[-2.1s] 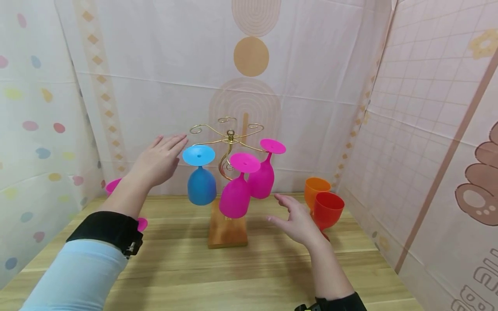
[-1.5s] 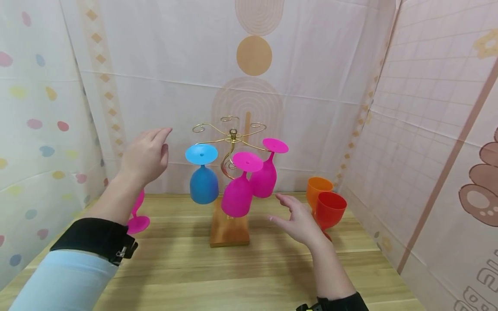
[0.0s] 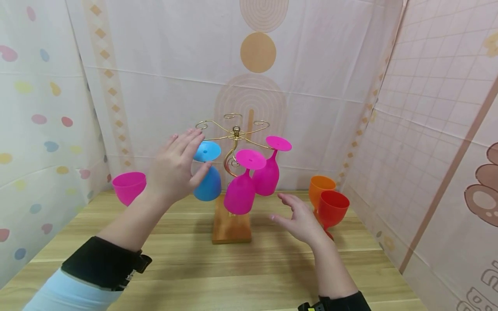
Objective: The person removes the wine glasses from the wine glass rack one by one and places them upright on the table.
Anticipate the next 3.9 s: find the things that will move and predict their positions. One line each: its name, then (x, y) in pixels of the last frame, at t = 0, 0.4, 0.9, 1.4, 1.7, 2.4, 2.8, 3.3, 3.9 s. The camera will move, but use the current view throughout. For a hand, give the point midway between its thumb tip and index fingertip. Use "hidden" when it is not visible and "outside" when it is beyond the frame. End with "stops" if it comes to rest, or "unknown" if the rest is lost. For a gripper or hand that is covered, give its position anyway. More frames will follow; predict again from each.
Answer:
blue plastic wine glass: (209, 179) (209, 179) (209, 179) (206, 180) (205, 179) (205, 173) (208, 168) (215, 168) (217, 174)
left hand: (196, 150) (204, 160) (200, 158) (196, 156) (195, 154) (193, 144) (196, 142) (202, 142) (206, 151)

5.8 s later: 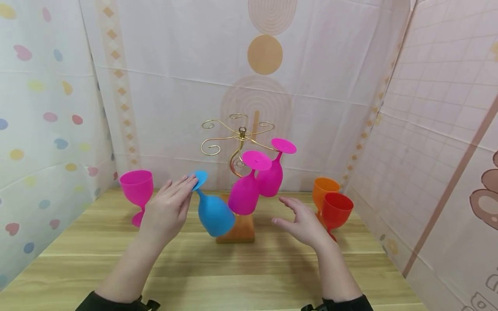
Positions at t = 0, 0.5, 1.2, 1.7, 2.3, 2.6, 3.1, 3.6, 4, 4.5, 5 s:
blue plastic wine glass: (214, 211) (219, 219) (225, 230) (229, 231) (233, 230) (237, 231) (241, 227) (242, 225) (244, 226) (246, 226) (252, 224)
left hand: (185, 187) (185, 193) (185, 201) (187, 205) (190, 213) (193, 217) (198, 220) (200, 223) (202, 226) (204, 229) (206, 223)
right hand: (264, 208) (264, 208) (262, 207) (260, 206) (258, 204) (251, 208) (244, 217) (239, 222) (240, 221) (241, 220) (247, 217)

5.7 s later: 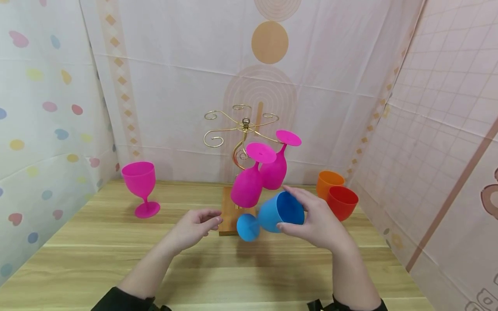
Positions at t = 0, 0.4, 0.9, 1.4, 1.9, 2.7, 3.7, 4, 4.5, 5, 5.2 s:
blue plastic wine glass: (276, 215) (286, 214) (300, 217) (314, 220) (326, 224) (343, 228) (350, 230) (351, 230) stops
right hand: (268, 205) (277, 203) (289, 204) (301, 206) (313, 209) (332, 213) (336, 217) (336, 216) (337, 213) (335, 202) (334, 197)

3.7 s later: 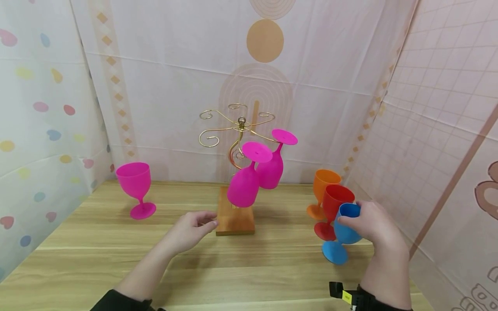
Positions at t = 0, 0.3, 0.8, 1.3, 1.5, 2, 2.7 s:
right hand: (333, 215) (333, 214) (334, 212) (332, 201) (330, 196) (323, 184) (288, 173)

